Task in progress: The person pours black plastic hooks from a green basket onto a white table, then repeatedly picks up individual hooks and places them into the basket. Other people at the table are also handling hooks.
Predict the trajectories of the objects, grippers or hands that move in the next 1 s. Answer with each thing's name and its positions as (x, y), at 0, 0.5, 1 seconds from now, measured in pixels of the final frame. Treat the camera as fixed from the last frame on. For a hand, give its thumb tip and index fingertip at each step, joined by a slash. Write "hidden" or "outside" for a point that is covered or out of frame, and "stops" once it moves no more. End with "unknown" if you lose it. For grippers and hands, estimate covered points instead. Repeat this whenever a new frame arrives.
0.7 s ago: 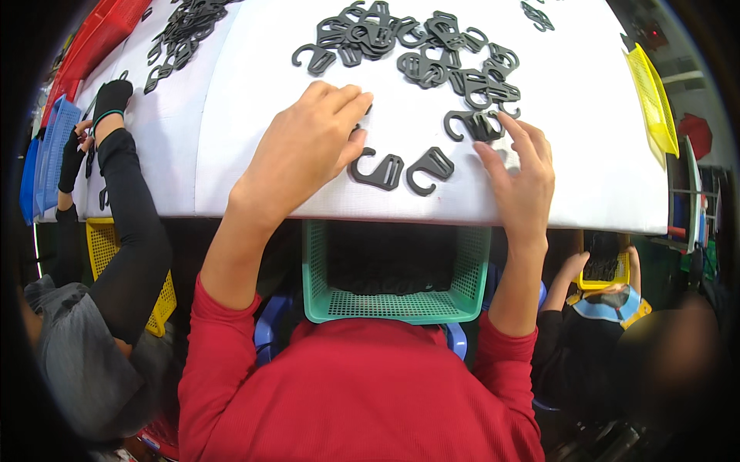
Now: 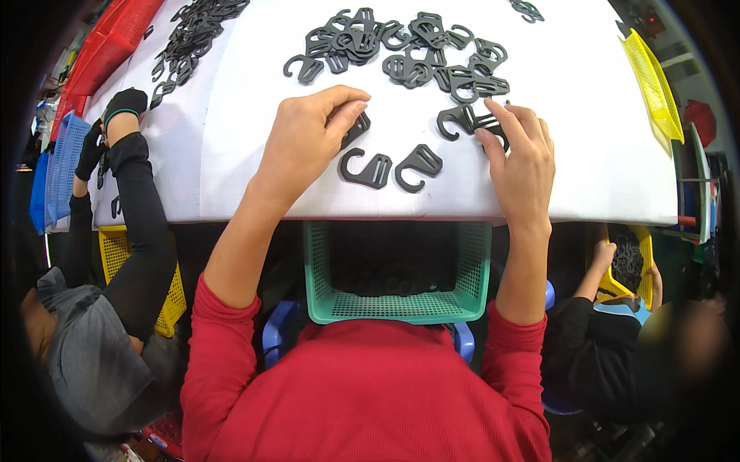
black plastic hook: (408, 72) (397, 74) (413, 134)
black plastic hook: (457, 120) (438, 124) (465, 173)
black plastic hook: (490, 127) (488, 161) (483, 199)
left hand: (358, 111)/(360, 96) (382, 82)/(396, 58) (411, 105)/(411, 103)
right hand: (484, 132)/(491, 114) (456, 133)/(454, 123) (489, 167)/(490, 160)

